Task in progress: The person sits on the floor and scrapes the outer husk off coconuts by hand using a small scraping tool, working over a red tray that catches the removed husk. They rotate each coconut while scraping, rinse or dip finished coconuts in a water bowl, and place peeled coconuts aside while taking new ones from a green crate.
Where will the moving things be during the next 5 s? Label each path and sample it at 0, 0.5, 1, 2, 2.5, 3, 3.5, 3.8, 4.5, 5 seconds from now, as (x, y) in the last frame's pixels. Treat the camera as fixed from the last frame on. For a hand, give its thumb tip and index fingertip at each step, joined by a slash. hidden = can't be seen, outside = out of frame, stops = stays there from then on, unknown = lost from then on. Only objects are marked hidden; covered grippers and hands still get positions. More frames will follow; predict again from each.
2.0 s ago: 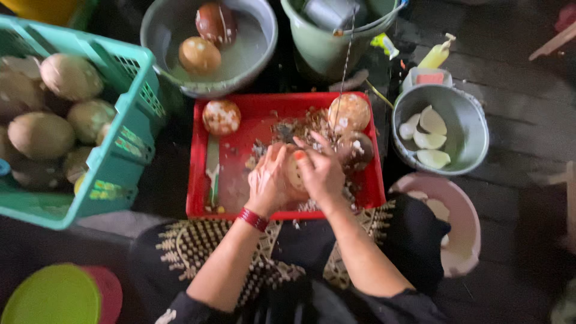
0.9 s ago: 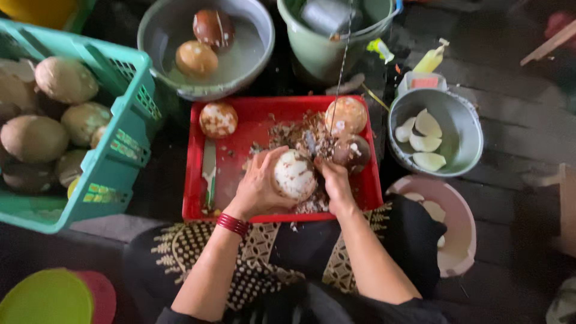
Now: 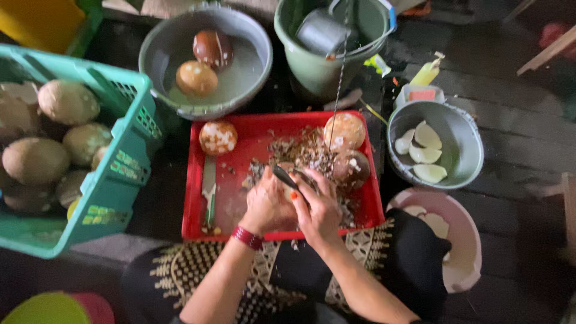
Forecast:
small dark scraping tool: (285, 177) (311, 158) (313, 156) (307, 174) (301, 157) (305, 163) (301, 168) (315, 155) hidden hidden
left hand: (308, 208)/(290, 165) (315, 212)/(275, 175) (307, 219)/(290, 172) (306, 201)/(288, 168) (309, 213)/(289, 173) (309, 215)/(290, 174) (310, 210)/(288, 171) (314, 214)/(275, 167) (308, 198)/(290, 162) (309, 201)/(293, 168)
right hand: (307, 182)/(306, 174) (318, 175)/(308, 172) (313, 179)/(305, 172) (301, 182)/(300, 171) (303, 171)/(300, 172) (310, 174)/(307, 170) (310, 175)/(307, 175) (318, 170)/(306, 168) (308, 182)/(305, 169) (306, 183)/(306, 179)

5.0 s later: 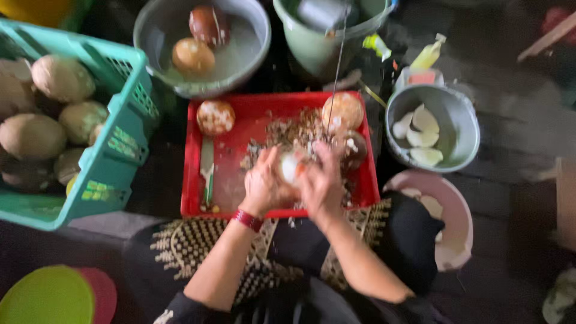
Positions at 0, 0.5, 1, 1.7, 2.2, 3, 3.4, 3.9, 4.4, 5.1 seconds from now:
small dark scraping tool: hidden (306, 142) (295, 157) (314, 142) (286, 159) (316, 152) (313, 150) (316, 136) (321, 139) (311, 147)
left hand: (307, 184)/(291, 152) (308, 185)/(290, 150) (307, 190)/(290, 149) (299, 194)/(284, 145) (308, 179)/(293, 142) (310, 196)/(288, 150) (301, 196)/(285, 157) (305, 191)/(272, 152) (305, 202)/(268, 148) (296, 199)/(261, 149)
right hand: (304, 167)/(304, 163) (306, 157)/(300, 155) (307, 161)/(306, 156) (318, 155)/(310, 157) (306, 165)/(306, 152) (314, 160)/(311, 160) (312, 155)/(309, 157) (322, 154)/(311, 150) (324, 155)/(312, 156) (316, 165)/(309, 157)

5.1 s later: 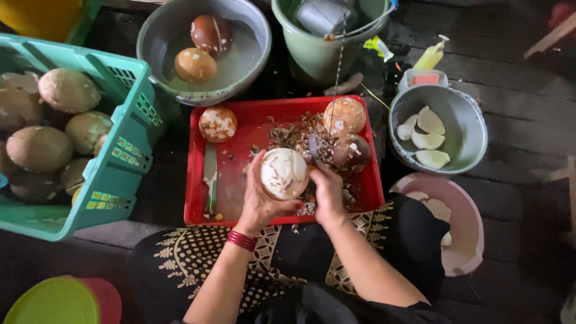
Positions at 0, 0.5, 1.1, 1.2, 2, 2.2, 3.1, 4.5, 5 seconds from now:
white peeled coconut: (284, 174) (244, 162) (241, 158) (241, 159) (252, 155) (260, 154) (258, 155) (255, 160) (259, 159)
small dark scraping tool: (313, 149) (307, 158) (271, 135) stops
large knife with grey handle: hidden hidden hidden hidden (294, 134) (264, 154) (257, 166) (290, 153) (280, 168)
left hand: (299, 201)/(263, 152) (218, 174)/(237, 153) (200, 164)/(233, 145) (205, 164)/(234, 145) (224, 162)/(243, 146) (238, 158)/(255, 146) (229, 160)/(248, 144) stops
right hand: (320, 167)/(312, 159) (325, 174)/(319, 160) (339, 193)/(333, 169) (338, 196)/(334, 171) (308, 171)/(310, 170) (292, 190)/(297, 182) (286, 193)/(298, 185) (305, 200)/(302, 188) (287, 187)/(297, 173)

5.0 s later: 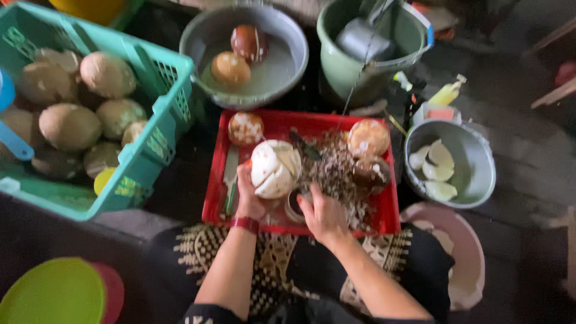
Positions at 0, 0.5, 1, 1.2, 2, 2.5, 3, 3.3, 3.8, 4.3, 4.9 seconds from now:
white peeled coconut: (275, 168) (271, 168) (304, 189) (306, 189) (297, 183) (303, 170) (324, 172) (319, 181) (309, 169) (298, 189) (285, 173)
large knife with grey handle: (301, 180) (328, 151) (337, 158) stops
left hand: (243, 163)/(267, 155) (241, 160)/(262, 154) (306, 209)/(284, 166) (279, 203)/(286, 166) (257, 189)/(275, 162) (273, 165)/(273, 148) (295, 190)/(293, 161) (296, 198)/(302, 176) (306, 185)/(285, 154) (286, 196)/(289, 163) (256, 188)/(271, 161)
right hand: (300, 200)/(311, 187) (327, 189)/(341, 172) (317, 208)/(318, 169) (317, 199)/(320, 160) (335, 193)/(330, 151) (333, 182)/(333, 141) (343, 170)/(345, 143) (339, 173)/(335, 160) (330, 172)/(334, 159) (320, 193)/(317, 168) (324, 166)/(314, 157)

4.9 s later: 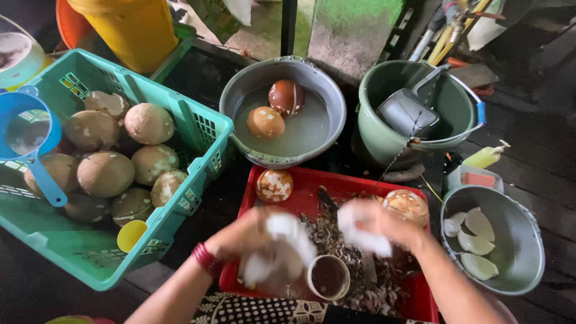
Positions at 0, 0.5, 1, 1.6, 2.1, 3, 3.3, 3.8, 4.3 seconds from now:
white peeled coconut: (311, 238) (289, 141) (291, 144) (294, 146) (301, 106) (473, 271) (492, 266) (485, 227) (485, 227)
left hand: (278, 250)/(297, 221) (280, 148)/(278, 133) (286, 148)/(275, 130) (287, 147)/(284, 129) (274, 113)/(262, 96) (312, 204)/(314, 190) (283, 205)/(283, 190) (279, 204)/(278, 188) (275, 201)/(273, 183)
right hand: (351, 228)/(341, 216) (303, 132)/(301, 128) (308, 139)/(307, 133) (310, 131)/(310, 127) (317, 107)/(326, 97) (481, 265)/(466, 257) (507, 245)/(507, 245) (397, 94)/(397, 82) (428, 89)/(418, 87)

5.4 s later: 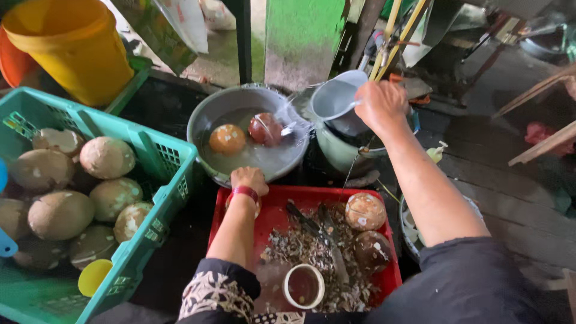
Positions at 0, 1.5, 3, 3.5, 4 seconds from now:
grey plastic water dipper: (340, 99) (385, 109) stops
dark reddish-brown coconut: (265, 129) (265, 134) (251, 115) (268, 123) (253, 127)
left hand: (263, 186)/(260, 180) (283, 176)/(269, 179) (270, 129)/(231, 94) (283, 144)/(260, 102) (267, 129)/(229, 101)
right hand: (364, 106)/(359, 100) (256, 146)/(242, 129) (272, 113)/(252, 110) (246, 132)/(245, 140) (268, 105)/(255, 110)

